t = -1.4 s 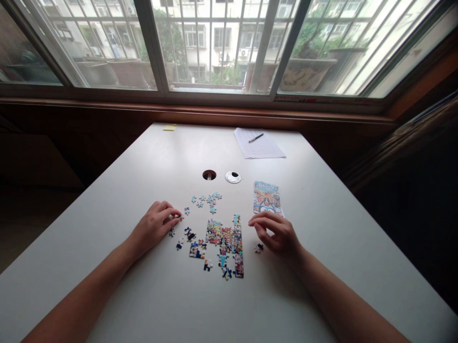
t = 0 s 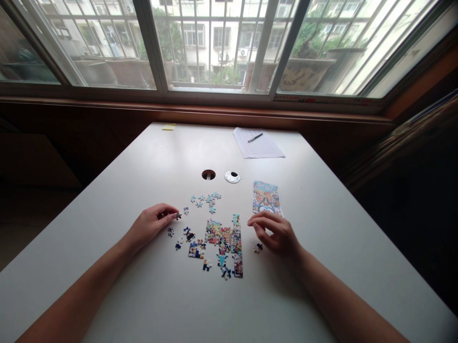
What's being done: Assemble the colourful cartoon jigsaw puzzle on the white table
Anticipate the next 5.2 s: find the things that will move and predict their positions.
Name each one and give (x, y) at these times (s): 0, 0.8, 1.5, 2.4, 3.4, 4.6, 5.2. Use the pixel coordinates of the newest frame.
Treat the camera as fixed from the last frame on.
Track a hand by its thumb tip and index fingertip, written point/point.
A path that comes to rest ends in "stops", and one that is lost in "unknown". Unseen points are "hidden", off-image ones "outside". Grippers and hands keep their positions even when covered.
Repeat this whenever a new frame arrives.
pale blue and pink jigsaw piece: (211, 204) (211, 204) (211, 204) (211, 204) (211, 204) (218, 203) (221, 209)
left hand: (177, 214)/(179, 213) (173, 213)/(175, 212) (173, 214)/(175, 213) (173, 213)/(175, 213) (173, 214)/(176, 213) (177, 221)/(185, 219) (171, 189)/(175, 188)
right hand: (257, 227)/(250, 228) (256, 226)/(250, 228) (257, 226)/(250, 228) (257, 226)/(250, 227) (236, 212)/(231, 212) (221, 203)/(218, 205) (226, 208)/(224, 208)

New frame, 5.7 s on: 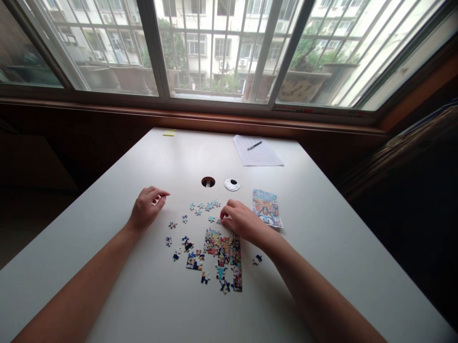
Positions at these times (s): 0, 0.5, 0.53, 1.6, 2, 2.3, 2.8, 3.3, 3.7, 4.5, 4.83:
right hand: (224, 220)/(222, 220) (223, 222)/(221, 222) (222, 221)/(220, 221) (213, 219)/(212, 218) (213, 220)/(211, 219) (213, 220)/(212, 219) (224, 207)/(218, 207) (225, 208)/(219, 203) (222, 210)/(218, 208) (221, 211)/(218, 209) (217, 214)/(211, 210)

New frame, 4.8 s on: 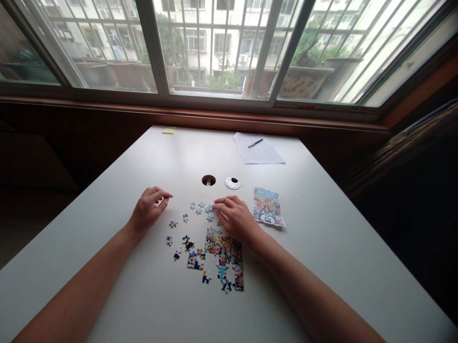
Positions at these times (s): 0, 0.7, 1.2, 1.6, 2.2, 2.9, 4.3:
right hand: (218, 213)/(212, 209) (219, 213)/(213, 210) (219, 212)/(215, 210) (220, 212)/(215, 210) (220, 212)/(215, 210) (213, 220)/(210, 218) (215, 218)/(215, 218)

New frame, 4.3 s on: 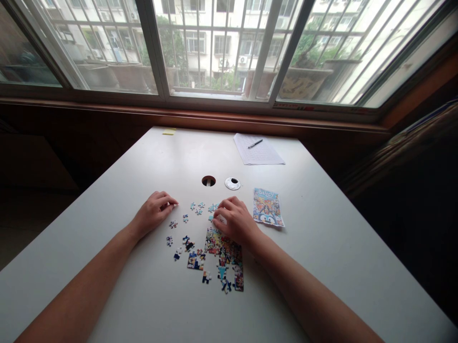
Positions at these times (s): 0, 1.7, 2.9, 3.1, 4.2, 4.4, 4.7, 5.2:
right hand: (215, 219)/(215, 219) (216, 217)/(215, 217) (228, 205)/(222, 203) (235, 203)/(225, 199) (227, 210)/(223, 205) (231, 206)/(225, 201) (249, 212)/(241, 210) (274, 241)/(267, 236)

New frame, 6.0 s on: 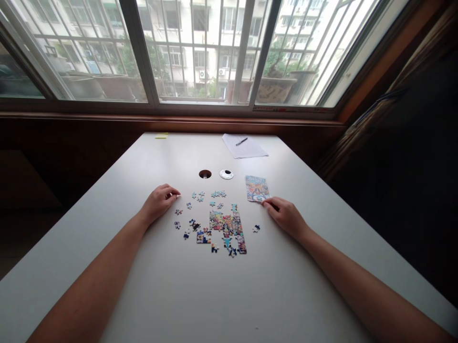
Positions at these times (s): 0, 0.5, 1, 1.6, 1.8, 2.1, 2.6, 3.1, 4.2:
left hand: (178, 195)/(181, 195) (177, 196)/(181, 196) (192, 227)/(196, 223) (192, 223)/(195, 224) (191, 222)/(196, 223) (194, 228)/(198, 225) (193, 221)/(196, 222) stops
right hand: (266, 204)/(262, 205) (265, 202)/(266, 208) (268, 204)/(268, 210) (267, 205)/(266, 210) (268, 206)/(266, 210) (267, 206)/(266, 210) (267, 207)/(266, 211) (266, 211)/(270, 219) (266, 214)/(272, 223)

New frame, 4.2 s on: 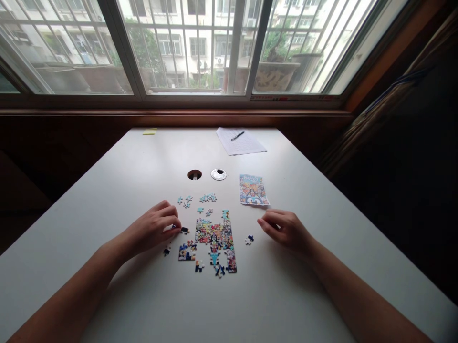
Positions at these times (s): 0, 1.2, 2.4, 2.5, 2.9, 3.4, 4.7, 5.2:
mostly black jigsaw piece: (185, 230) (187, 232) (214, 258) (215, 257) (221, 255) (222, 254) (220, 265) (215, 268)
dark blue patterned jigsaw piece: (220, 271) (220, 280) (222, 287) stops
left hand: (179, 229)/(179, 230) (181, 231)/(183, 232) (212, 260)/(214, 259) (212, 259)/(214, 258) (217, 264)/(219, 263) (216, 256)/(220, 257) (198, 249)/(208, 248) (194, 256)/(207, 259)
right hand: (260, 222)/(268, 232) (238, 288)/(222, 284) (226, 269)/(222, 268) (227, 264)/(224, 264) (228, 259)/(228, 260) (228, 258)/(228, 261) (224, 272)/(224, 266) (222, 272)/(223, 265)

